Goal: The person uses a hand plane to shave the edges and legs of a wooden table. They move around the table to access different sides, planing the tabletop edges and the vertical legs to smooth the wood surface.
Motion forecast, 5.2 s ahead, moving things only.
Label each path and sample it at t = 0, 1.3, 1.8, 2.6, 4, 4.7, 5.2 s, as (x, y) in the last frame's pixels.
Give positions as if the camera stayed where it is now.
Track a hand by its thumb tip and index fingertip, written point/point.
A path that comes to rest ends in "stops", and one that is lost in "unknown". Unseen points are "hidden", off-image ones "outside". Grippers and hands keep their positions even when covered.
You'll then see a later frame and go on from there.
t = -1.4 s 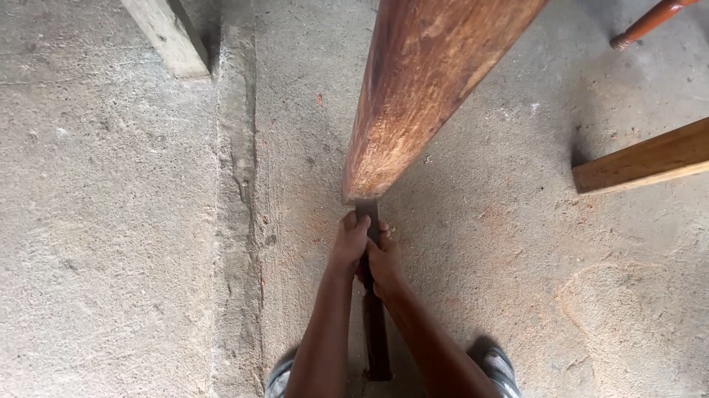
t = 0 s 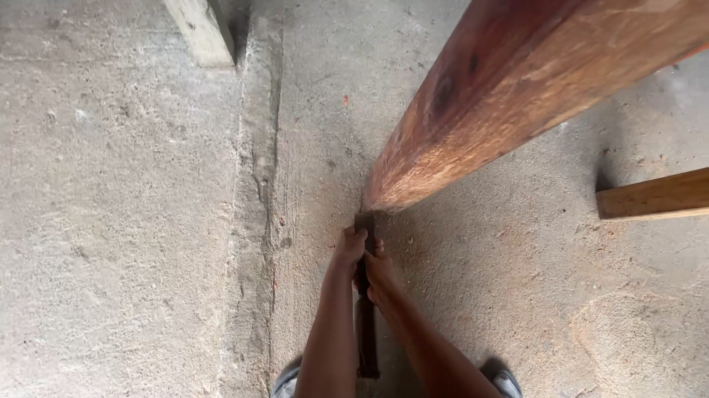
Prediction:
left hand: (365, 231)/(370, 232) (366, 241)/(370, 235) (368, 232)/(370, 232) (380, 226)/(387, 226) (365, 227)/(362, 230) (370, 232)/(374, 232) (371, 232)/(369, 235)
right hand: (361, 246)/(359, 250) (361, 254)/(359, 257) (367, 244)/(364, 249) (378, 245)/(372, 248) (362, 247)/(358, 253) (369, 242)/(364, 250) (371, 245)/(367, 243)

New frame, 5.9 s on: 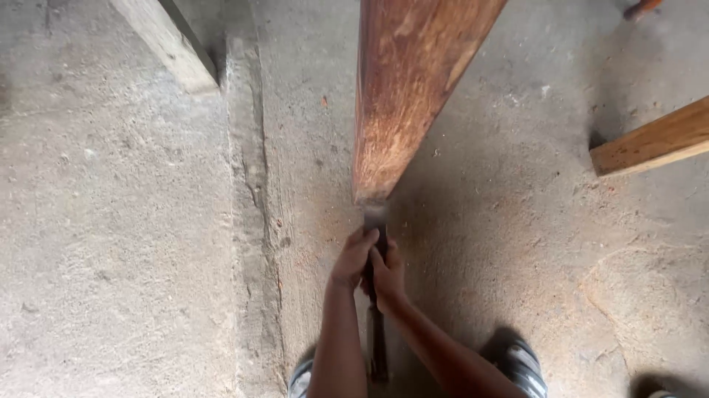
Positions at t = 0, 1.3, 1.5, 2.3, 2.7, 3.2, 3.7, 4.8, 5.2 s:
wide chisel with wooden handle: (377, 292) (388, 289) (386, 283) (385, 287) (384, 288) (370, 299) (355, 279) stops
left hand: (374, 228)/(382, 226) (376, 225)/(377, 226) (379, 220)/(385, 216) (373, 229)/(377, 230) (372, 226)/(375, 228) (443, 141)/(323, 20) (395, 46)/outside (374, 43)/(257, 4) (363, 47)/(247, 7)
right hand: (373, 240)/(373, 237) (379, 237)/(371, 242) (380, 238)/(372, 242) (375, 237)/(370, 245) (376, 239)/(370, 247) (369, 251)/(365, 256) (355, 237)/(349, 246) (353, 237)/(347, 248) (355, 236)/(352, 245)

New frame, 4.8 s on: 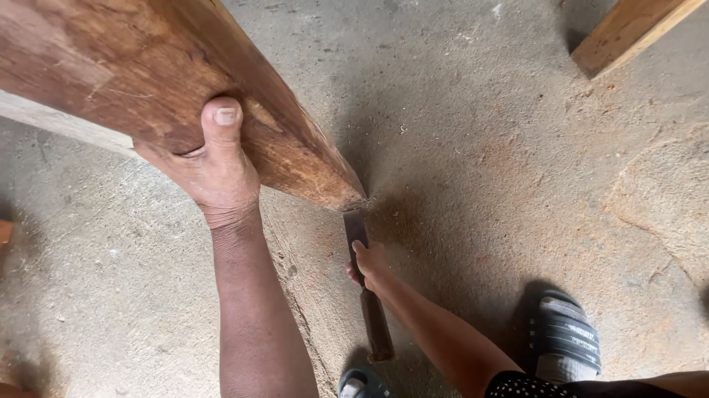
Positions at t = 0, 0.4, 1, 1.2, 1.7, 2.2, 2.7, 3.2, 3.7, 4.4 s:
wide chisel with wooden handle: (367, 283) (369, 281) (373, 284) (391, 289) (385, 277) (384, 285) (390, 295) (379, 280) (379, 288) (375, 277)
left hand: (217, 108)/(129, 108) (210, 116)/(124, 114) (233, 93)/(146, 89) (224, 91)/(136, 89) (209, 116)/(125, 122) (220, 101)/(136, 100) (220, 100)/(137, 97) (206, 124)/(127, 120) (213, 118)/(127, 118) (217, 101)/(136, 99)
right hand: (353, 241)/(351, 253) (355, 240)/(355, 249) (355, 243)/(354, 251) (367, 245)/(368, 248) (368, 238)/(369, 245) (362, 238)/(360, 247) (365, 252)/(367, 263) (357, 243)/(360, 251) (360, 247)/(359, 253) (365, 237)/(372, 241)

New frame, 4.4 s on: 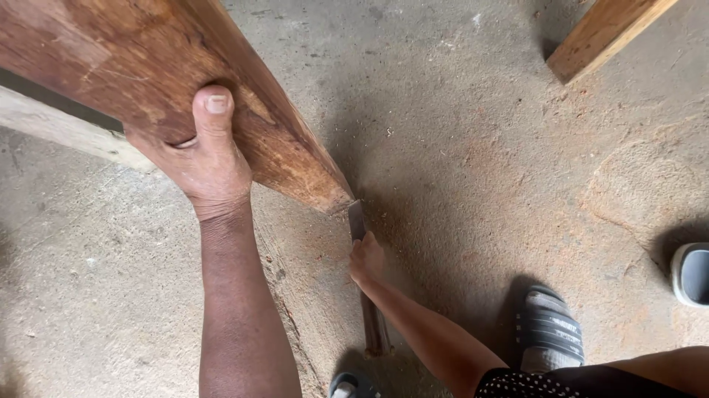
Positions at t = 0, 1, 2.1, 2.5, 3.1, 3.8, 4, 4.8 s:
wide chisel with wooden handle: (367, 279) (383, 270) (378, 274) (390, 290) (390, 272) (368, 288) (404, 285) (373, 288)
left hand: (212, 95)/(124, 94) (240, 77)/(128, 34) (245, 76)/(127, 27) (240, 93)/(144, 39) (356, 220)/(364, 216) (320, 217)/(329, 198) (360, 225)/(366, 213) (333, 220)/(344, 215)
right hand: (356, 238)/(363, 243) (352, 236)/(353, 244) (346, 237)/(347, 246) (359, 243)/(358, 248) (360, 232)/(356, 237) (340, 248)/(333, 246) (367, 251)/(360, 250) (340, 243)/(339, 259)

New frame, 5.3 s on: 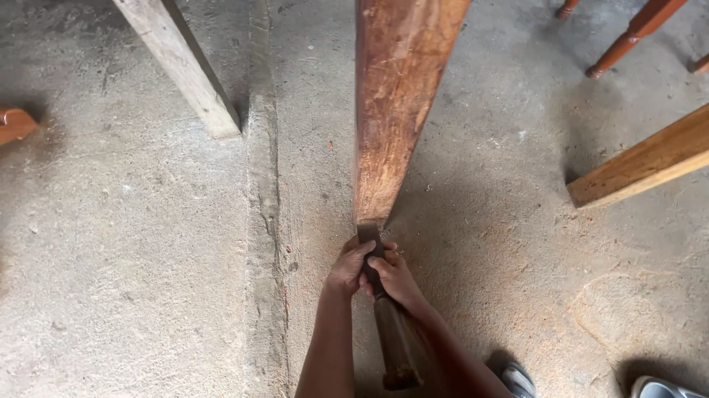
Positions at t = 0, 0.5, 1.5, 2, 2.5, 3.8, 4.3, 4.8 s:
wide chisel with wooden handle: (382, 301) (391, 294) (370, 290) (430, 262) (464, 236) (478, 221) (493, 207) (435, 268)
left hand: (374, 240)/(377, 233) (379, 230)/(375, 222) (372, 222)/(375, 222) (354, 161)/(347, 154) (335, 135)/(303, 129) (327, 141)/(299, 127) (320, 142)/(297, 132) (320, 139)/(300, 134)
right hand: (370, 258)/(366, 270) (375, 248)/(369, 260) (364, 246)/(357, 254) (438, 211)/(426, 207) (420, 227)/(434, 235) (425, 207)/(437, 207) (438, 192)/(448, 200) (396, 243)/(407, 249)

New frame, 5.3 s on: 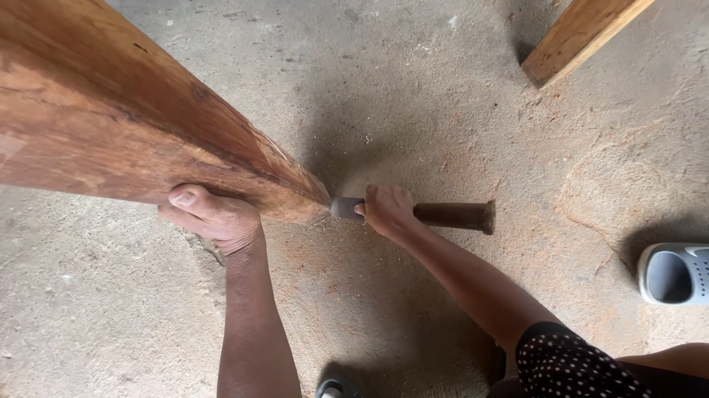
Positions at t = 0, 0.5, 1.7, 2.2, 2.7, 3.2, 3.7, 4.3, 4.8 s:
wide chisel with wooden handle: (411, 212) (427, 209) (404, 249) (409, 207) (416, 201) (419, 201) (404, 247) (417, 207) (407, 203)
left hand: (171, 190)/(171, 180) (168, 186)/(160, 173) (194, 174)/(178, 160) (157, 203)/(168, 177) (159, 206)/(146, 172) (156, 196)/(151, 176) (153, 211)/(141, 181) (148, 231)/(110, 206) (144, 228)/(105, 200)
right hand: (355, 209)/(372, 206) (366, 202)/(379, 204) (358, 224)/(363, 234) (359, 212)/(377, 205) (351, 208)/(369, 203) (364, 186)/(375, 193) (363, 227)/(372, 226) (363, 209)/(376, 203) (358, 208)/(370, 200)

